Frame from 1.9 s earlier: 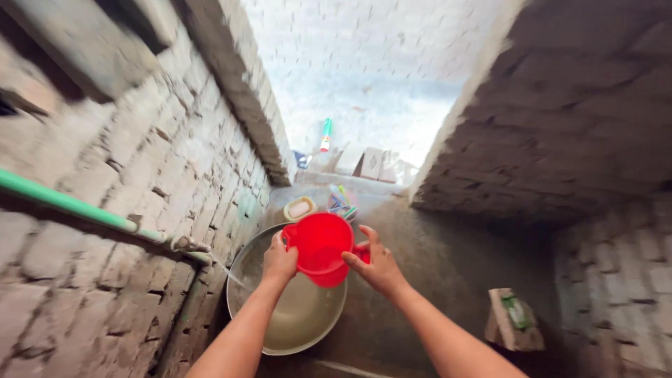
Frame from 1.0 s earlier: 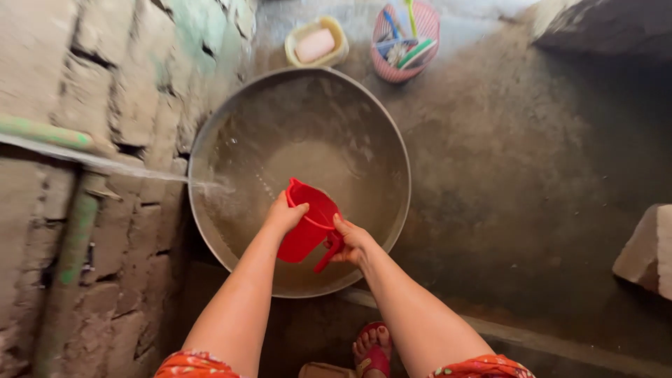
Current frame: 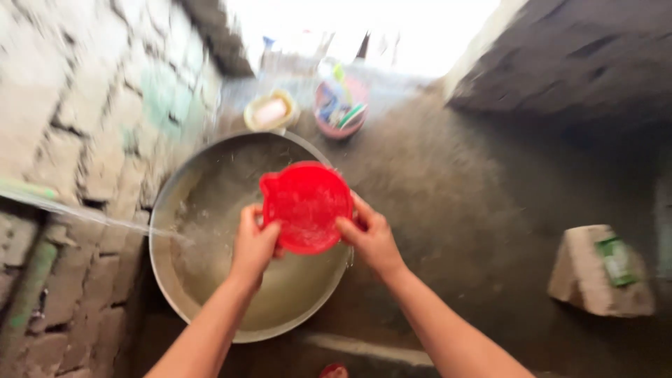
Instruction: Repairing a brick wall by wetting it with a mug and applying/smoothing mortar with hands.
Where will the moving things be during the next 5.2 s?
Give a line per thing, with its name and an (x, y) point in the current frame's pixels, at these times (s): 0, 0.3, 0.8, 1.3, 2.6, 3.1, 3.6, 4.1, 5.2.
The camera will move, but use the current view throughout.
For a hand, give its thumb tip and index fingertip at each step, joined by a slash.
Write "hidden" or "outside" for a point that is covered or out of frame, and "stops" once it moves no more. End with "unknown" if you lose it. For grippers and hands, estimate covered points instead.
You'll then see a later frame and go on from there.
red plastic mug: (307, 208) (410, 275) outside hidden hidden hidden hidden hidden hidden
left hand: (277, 225)/(269, 210) (349, 280)/(341, 258) (627, 318)/(614, 289) unknown
right hand: (338, 223)/(343, 188) (481, 363)/(487, 260) unknown

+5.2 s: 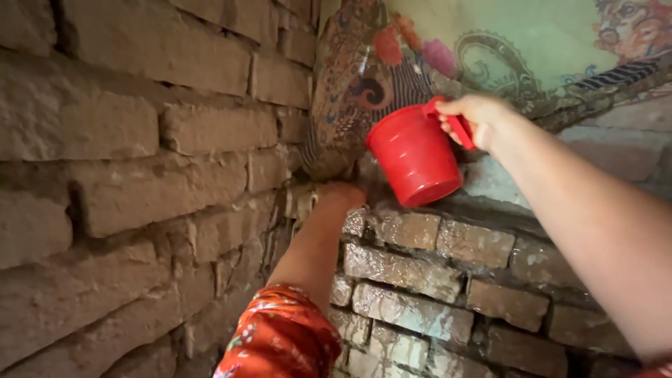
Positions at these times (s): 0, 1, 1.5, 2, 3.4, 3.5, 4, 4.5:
red plastic mug: (415, 155) (446, 161) (513, 174) (507, 169) (564, 181) (536, 173) (572, 155) outside
left hand: (359, 196)/(348, 193) (432, 207)/(420, 204) (425, 204)/(406, 199) (487, 213)/(473, 199) (472, 205)/(451, 194) (471, 205)/(452, 194) (361, 197)/(343, 192) (564, 218)/(524, 214)
right hand: (440, 107)/(439, 113) (456, 110)/(456, 109) (531, 115)/(524, 112) (501, 117)/(501, 105) (534, 133)/(529, 116) (509, 127)/(509, 106) (548, 119)/(548, 82) outside

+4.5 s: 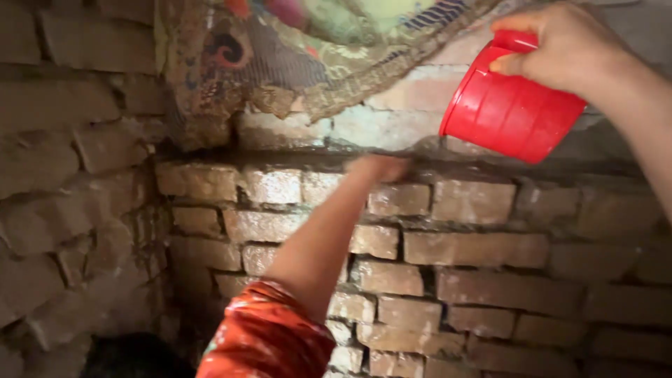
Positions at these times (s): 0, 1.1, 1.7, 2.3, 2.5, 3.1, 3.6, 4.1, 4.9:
red plastic mug: (511, 105) outside outside outside (669, 121) (662, 134) (671, 137) (670, 134) (666, 134)
left hand: (414, 156)/(392, 155) (503, 180)/(488, 171) (508, 171)/(482, 161) (483, 172)/(466, 157) (483, 178)/(462, 163) (622, 192)/(595, 177) (447, 177)/(435, 180) (487, 168)/(449, 160) (636, 189)/(596, 179)
right hand: (498, 71)/(499, 28) outside outside (661, 176)/outside (666, 183)/outside outside outside outside outside

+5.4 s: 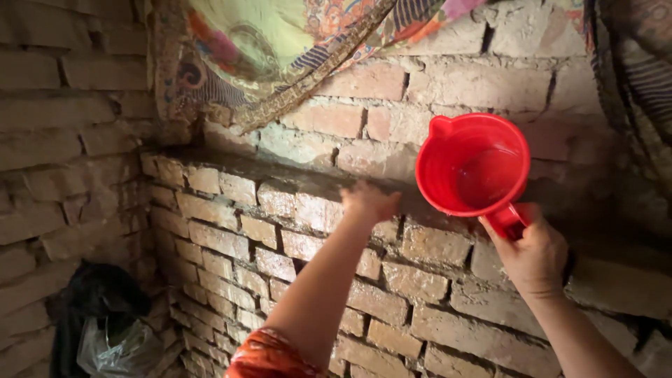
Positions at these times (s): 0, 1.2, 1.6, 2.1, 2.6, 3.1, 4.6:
left hand: (398, 191)/(375, 181) (442, 228)/(435, 207) (399, 217)/(401, 190) (385, 226)/(388, 191) (347, 181)/(335, 162) (441, 228)/(426, 201) outside

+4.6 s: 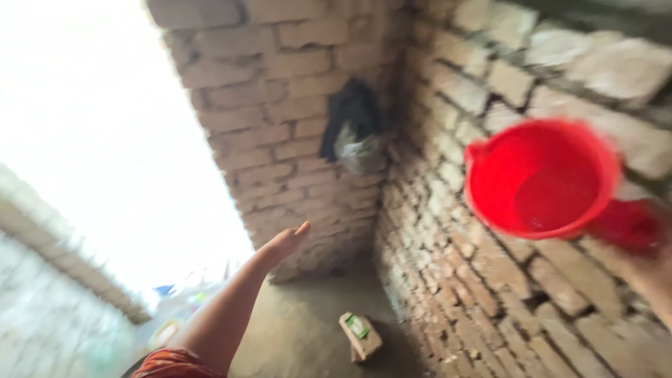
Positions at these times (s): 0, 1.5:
left hand: (308, 225)/(307, 230) outside

